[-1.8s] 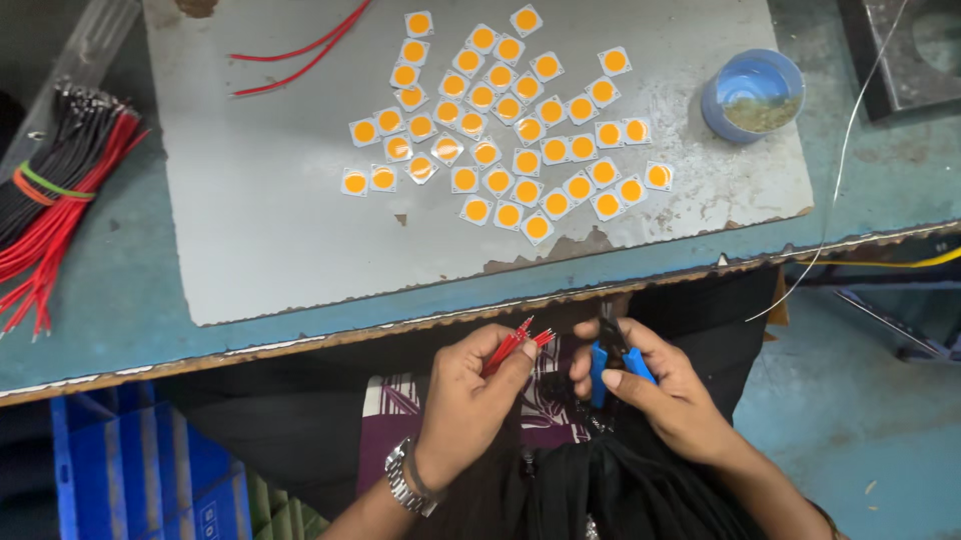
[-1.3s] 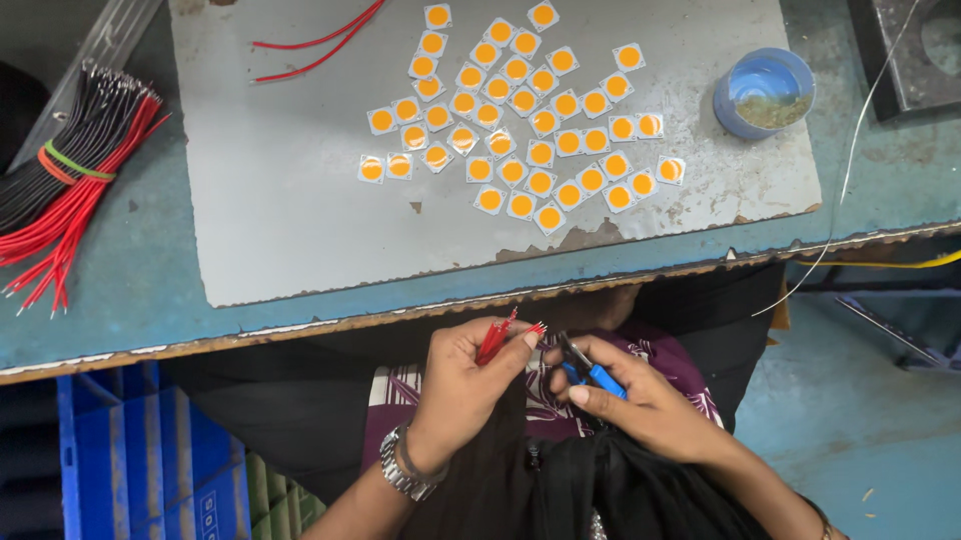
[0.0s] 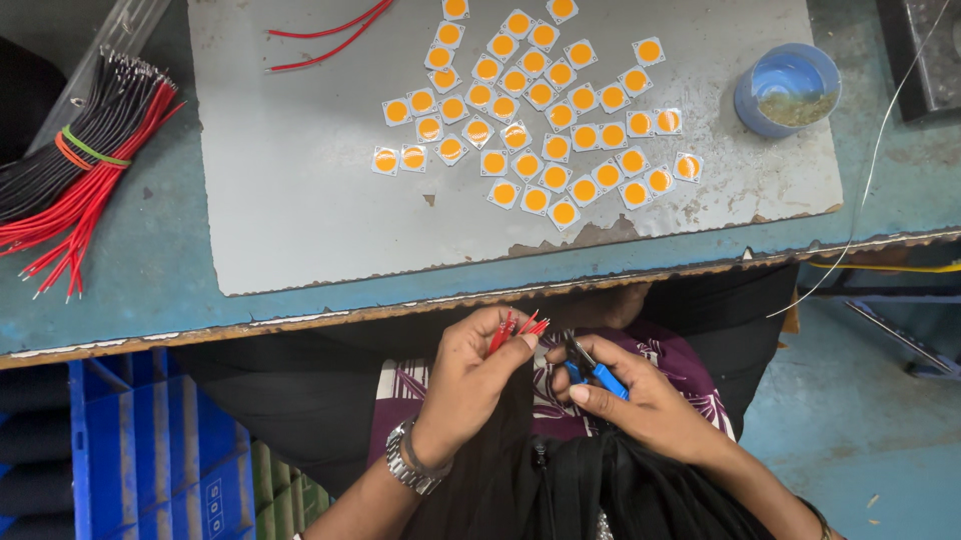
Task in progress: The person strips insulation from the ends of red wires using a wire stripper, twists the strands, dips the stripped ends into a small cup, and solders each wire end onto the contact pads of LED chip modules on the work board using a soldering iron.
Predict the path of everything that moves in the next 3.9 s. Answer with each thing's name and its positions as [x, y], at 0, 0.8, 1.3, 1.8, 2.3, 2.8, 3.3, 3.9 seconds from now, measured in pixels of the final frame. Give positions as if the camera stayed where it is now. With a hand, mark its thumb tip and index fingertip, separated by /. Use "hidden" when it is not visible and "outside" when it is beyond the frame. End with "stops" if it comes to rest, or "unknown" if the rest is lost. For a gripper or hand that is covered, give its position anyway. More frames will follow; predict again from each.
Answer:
small bunch of red wires: [506, 336] [519, 334] [531, 325] [521, 344] [518, 348] [517, 349] [516, 348] [527, 354]
blue-handled wire cutter: [592, 369] [592, 369] [605, 367] [606, 372] [605, 376] [604, 377] [602, 378] [612, 376]
left hand: [527, 338]/[534, 336] [536, 344]/[538, 321] [539, 333]/[552, 331] [544, 347]/[552, 348] [544, 354]/[560, 347] stops
right hand: [574, 393]/[554, 360] [574, 393]/[553, 359] [586, 392]/[567, 356] [590, 399]/[570, 368] [586, 401]/[565, 371] [581, 404]/[567, 376] [577, 400]/[571, 381] [593, 409]/[575, 373]

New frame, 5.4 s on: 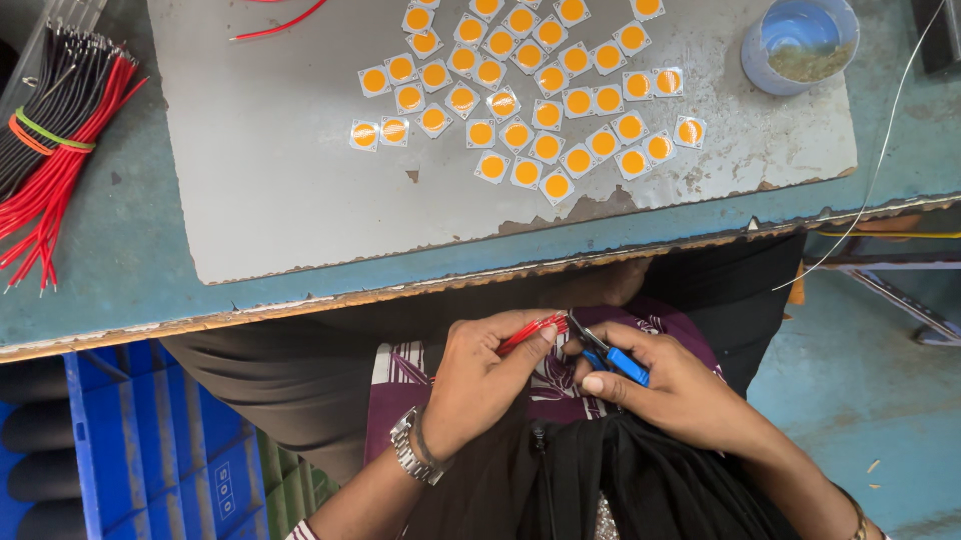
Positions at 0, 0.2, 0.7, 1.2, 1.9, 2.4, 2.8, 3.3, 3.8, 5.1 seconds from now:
blue-handled wire cutter: [607, 355] [612, 347] [632, 336] [625, 341] [623, 345] [640, 343] [613, 351] [636, 338] [626, 346] [607, 358]
right hand: [587, 383]/[570, 359] [591, 376]/[576, 342] [597, 359]/[596, 321] [589, 362]/[589, 324] [589, 370]/[585, 332] [619, 373]/[600, 336] [598, 372]/[576, 348] [607, 359]/[598, 327] [594, 368]/[589, 333] [600, 372]/[571, 356]

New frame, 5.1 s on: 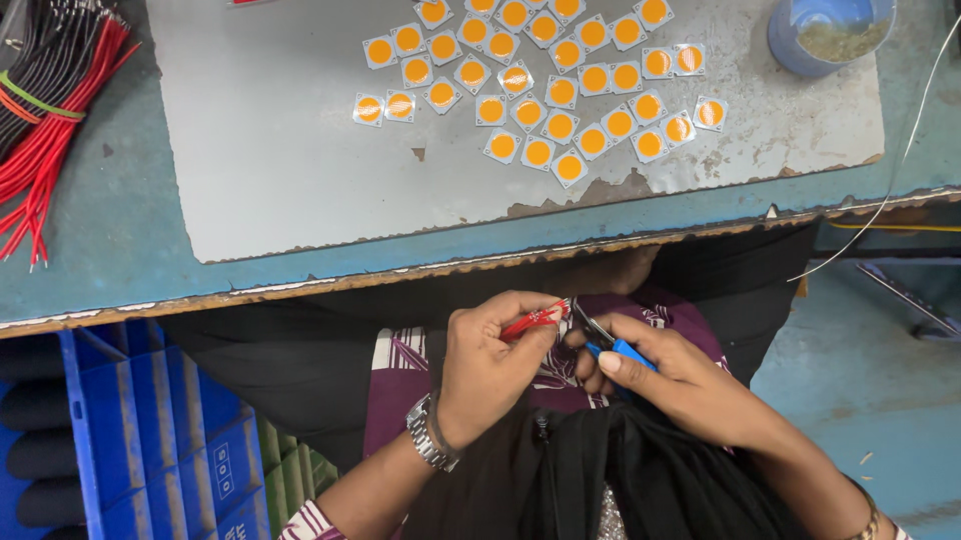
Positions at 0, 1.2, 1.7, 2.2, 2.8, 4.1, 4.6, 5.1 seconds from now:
blue-handled wire cutter: [610, 348] [607, 346] [606, 345] [630, 335] [611, 341] stops
right hand: [603, 361]/[573, 345] [596, 361]/[575, 342] [588, 357]/[575, 350] [621, 346]/[597, 337] [601, 354]/[577, 342] [596, 359]/[578, 348] [604, 362]/[580, 336] [595, 363]/[582, 333]

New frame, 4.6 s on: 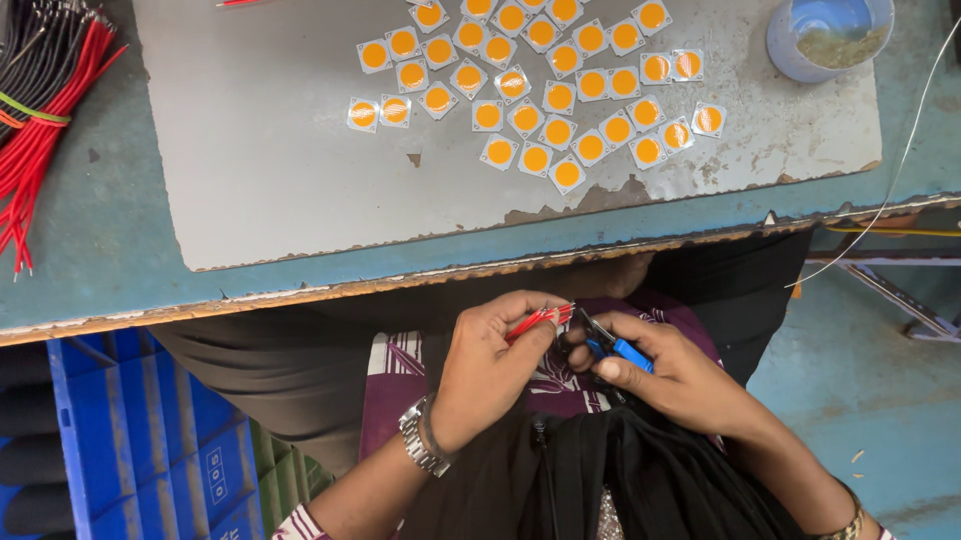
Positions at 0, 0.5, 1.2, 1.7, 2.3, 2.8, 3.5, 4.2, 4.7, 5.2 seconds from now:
small bunch of red wires: [530, 322] [530, 322] [529, 323] [529, 323] [530, 328] [530, 328] [546, 299] [532, 317] stops
blue-handled wire cutter: [610, 347] [608, 346] [607, 346] [612, 346] [611, 345] [610, 347] [638, 322] [612, 345] stops
left hand: [549, 324]/[562, 311] [549, 320]/[565, 308] [548, 326]/[565, 311] [549, 321]/[562, 312] [552, 331]/[566, 317] [553, 332]/[563, 320] [538, 302]/[542, 291] [551, 312]/[553, 309] stops
right hand: [600, 365]/[576, 338] [591, 366]/[578, 335] [591, 362]/[575, 345] [596, 367]/[578, 337] [591, 369]/[580, 337] [584, 370]/[583, 347] [628, 336]/[609, 331] [596, 372]/[577, 337] [590, 372]/[574, 339] [586, 375]/[576, 336]

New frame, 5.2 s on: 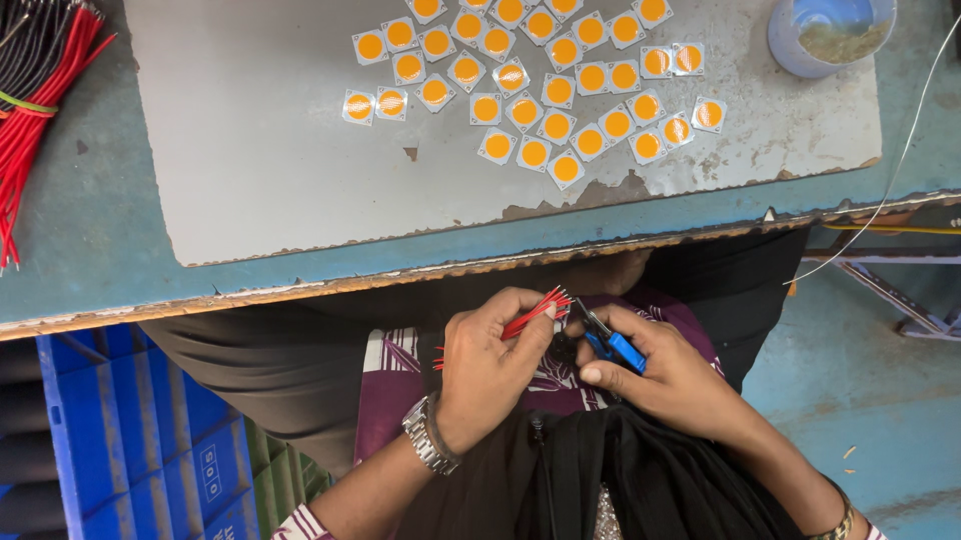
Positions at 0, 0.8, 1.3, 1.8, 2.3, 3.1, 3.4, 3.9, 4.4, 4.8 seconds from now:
blue-handled wire cutter: [607, 342] [611, 341] [612, 345] [612, 345] [610, 343] [639, 333] [632, 341] [643, 333] [642, 335] [643, 343]
left hand: [547, 314]/[546, 310] [544, 314]/[548, 309] [553, 323]/[564, 325] [554, 323]/[562, 329] [552, 325]/[557, 333] [561, 309]/[560, 296] [555, 311]/[550, 315] stops
right hand: [583, 372]/[573, 333] [579, 370]/[583, 342] [594, 389]/[576, 340] [592, 388]/[583, 354] [583, 382]/[589, 349] [606, 366]/[608, 338] [606, 383]/[599, 341] [609, 361]/[605, 322] [605, 365]/[603, 325] [632, 373]/[606, 338]

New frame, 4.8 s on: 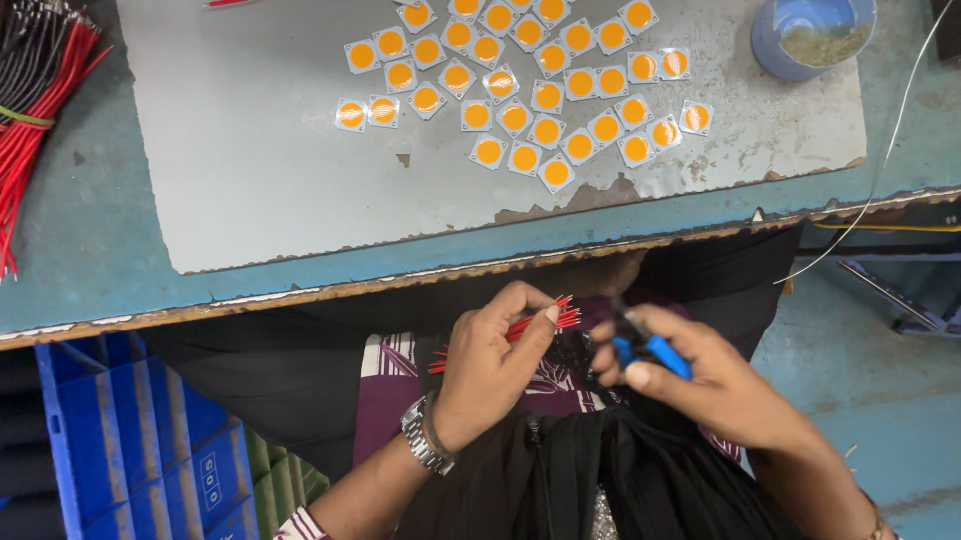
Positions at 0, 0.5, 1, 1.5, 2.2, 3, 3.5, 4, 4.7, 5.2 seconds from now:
right hand: [629, 374]/[602, 340] [605, 373]/[587, 333] [601, 370]/[593, 343] [602, 368]/[593, 340] [601, 371]/[594, 341] [603, 373]/[595, 343] stops

